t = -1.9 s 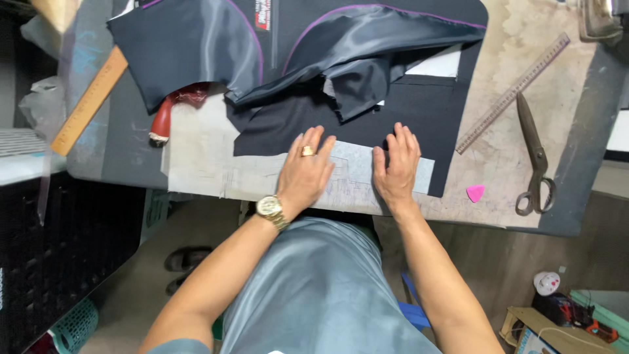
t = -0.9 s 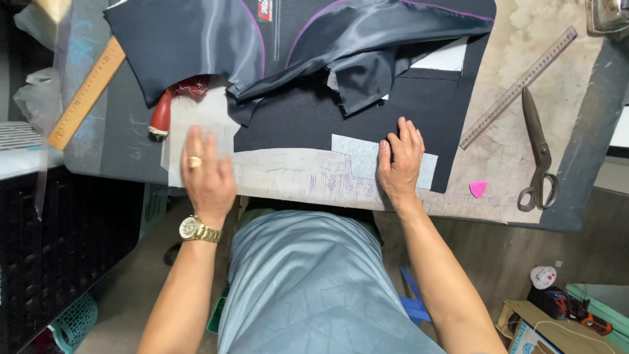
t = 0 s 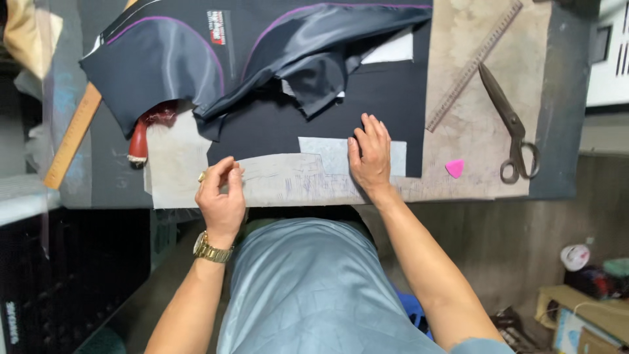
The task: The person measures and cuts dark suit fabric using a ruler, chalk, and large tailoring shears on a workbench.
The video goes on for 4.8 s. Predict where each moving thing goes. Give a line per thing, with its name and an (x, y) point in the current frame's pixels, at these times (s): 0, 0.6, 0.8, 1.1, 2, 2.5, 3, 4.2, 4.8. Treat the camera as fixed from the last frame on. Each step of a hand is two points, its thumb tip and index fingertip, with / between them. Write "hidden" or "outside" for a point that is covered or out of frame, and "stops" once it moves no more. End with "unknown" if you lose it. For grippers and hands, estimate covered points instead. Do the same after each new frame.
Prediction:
dark jacket panel with purple piping, no label: hidden hidden hidden hidden outside outside hidden (315, 207) (306, 108)
left hand: (233, 169)/(231, 158) (240, 174)/(221, 155) (239, 172)/(223, 154) (238, 170)/(223, 151) (388, 262)/(396, 268) (354, 340)/(360, 335) outside (225, 181)/(269, 165) (290, 194)/(282, 195)
right hand: (350, 137)/(355, 131) (360, 155)/(365, 149) (360, 154)/(365, 149) (366, 151)/(371, 145) (343, 349)/(344, 345) outside unknown

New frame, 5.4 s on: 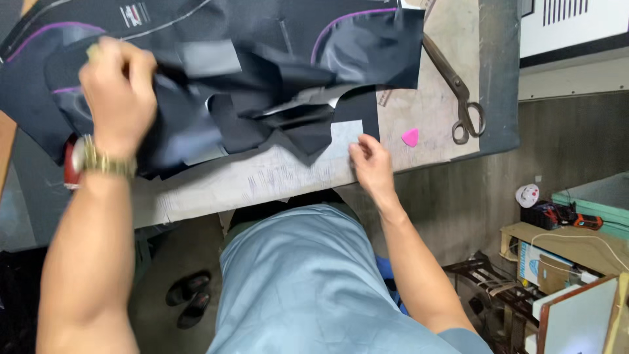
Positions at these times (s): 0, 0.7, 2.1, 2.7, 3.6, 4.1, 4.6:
dark jacket panel with purple piping, no label: (246, 88) (236, 92) (259, 112) (263, 111) (263, 110) (262, 109) (268, 111)
left hand: (149, 53)/(144, 69) (244, 163)/(244, 154) (225, 204)/(211, 208) (219, 199)/(211, 206) (220, 202)/(196, 201) (216, 204)/(209, 209) (214, 203)/(209, 209)
right hand: (350, 145)/(356, 138) (320, 142)/(334, 122) (353, 140)/(353, 131) (347, 123)/(346, 110) (349, 133)/(345, 120) (354, 124)/(352, 115) (362, 123)/(360, 116)

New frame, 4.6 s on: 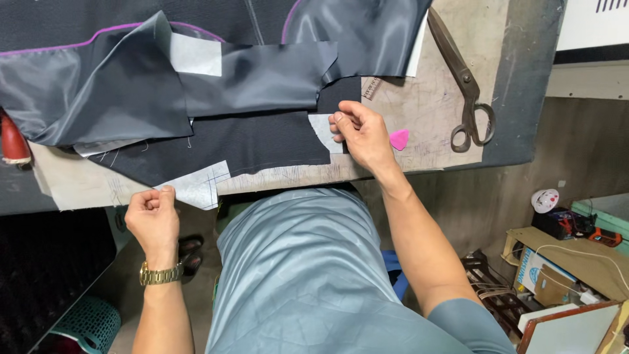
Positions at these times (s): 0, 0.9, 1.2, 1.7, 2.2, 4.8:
dark jacket panel with purple piping, no label: (218, 93) (212, 94) (211, 95) (213, 94) (214, 94) outside
left hand: (167, 188)/(162, 194) (166, 190)/(162, 195) (166, 189)/(161, 195) (168, 189)/(163, 196) (166, 189)/(163, 196) outside
right hand: (337, 115)/(338, 106) (332, 115)/(336, 107) (330, 116)/(332, 109) (331, 115)/(334, 110) (330, 116)/(333, 110) outside

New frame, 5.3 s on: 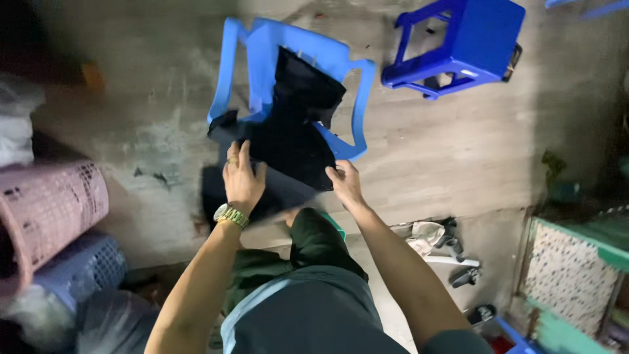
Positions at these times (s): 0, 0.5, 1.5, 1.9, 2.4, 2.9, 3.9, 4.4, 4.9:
dark jacket panel with purple piping, no label: (275, 162) (243, 139) hidden hidden hidden hidden hidden hidden hidden
left hand: (265, 164)/(247, 140) (131, 262)/(135, 254) outside outside outside outside outside outside outside
right hand: (329, 165)/(334, 161) (290, 176)/(296, 190) outside outside outside outside outside outside outside

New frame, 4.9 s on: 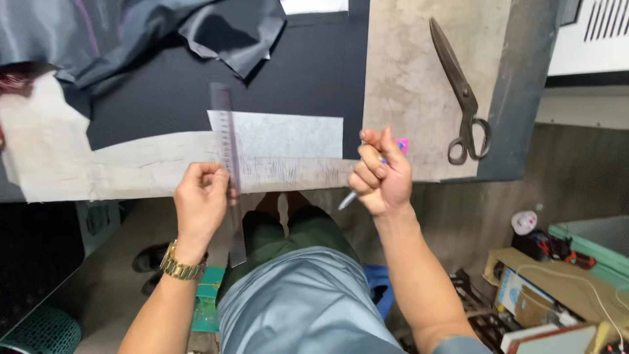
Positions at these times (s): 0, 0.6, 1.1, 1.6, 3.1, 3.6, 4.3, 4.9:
clear plastic ruler: (229, 175) (211, 147) (213, 136) (213, 131) (212, 133) (211, 134) (210, 137) (209, 140)
blue ballpoint pen: (366, 183) (298, 163) (261, 144) (274, 127) (259, 128) (248, 143) (246, 130) (252, 218)
left hand: (223, 171)/(222, 169) (245, 173)/(224, 130) (245, 165)/(225, 124) (243, 164)/(224, 124) (243, 165)/(223, 125) (242, 164)/(223, 125) (241, 167)/(221, 125) (223, 153)/(203, 123)
right hand: (388, 130)/(358, 131) (354, 127)/(289, 134) (252, 150)/(249, 144) (264, 129)/(266, 119) (246, 128)/(246, 125) (235, 140)/(234, 137) (227, 129)/(226, 127) (232, 226)/(239, 230)

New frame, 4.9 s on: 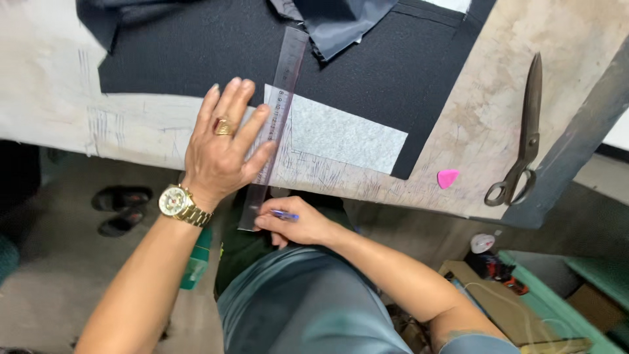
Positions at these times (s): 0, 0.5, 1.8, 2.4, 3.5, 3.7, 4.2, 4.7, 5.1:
clear plastic ruler: (273, 130) (252, 131) (180, 127) (178, 126) (293, 140) stops
blue ballpoint pen: (278, 213) (223, 236) (344, 156) (337, 153) (363, 161) stops
left hand: (279, 144)/(271, 106) (264, 138)/(261, 101) (258, 129)/(266, 120) (257, 128)/(265, 119) (303, 165)/(298, 114) (303, 163)/(297, 109) (302, 159)/(293, 108) stops
right hand: (257, 219)/(261, 222) (208, 238)/(209, 236) (332, 141)/(329, 136) (324, 138)/(318, 138) (352, 149)/(351, 144) stops

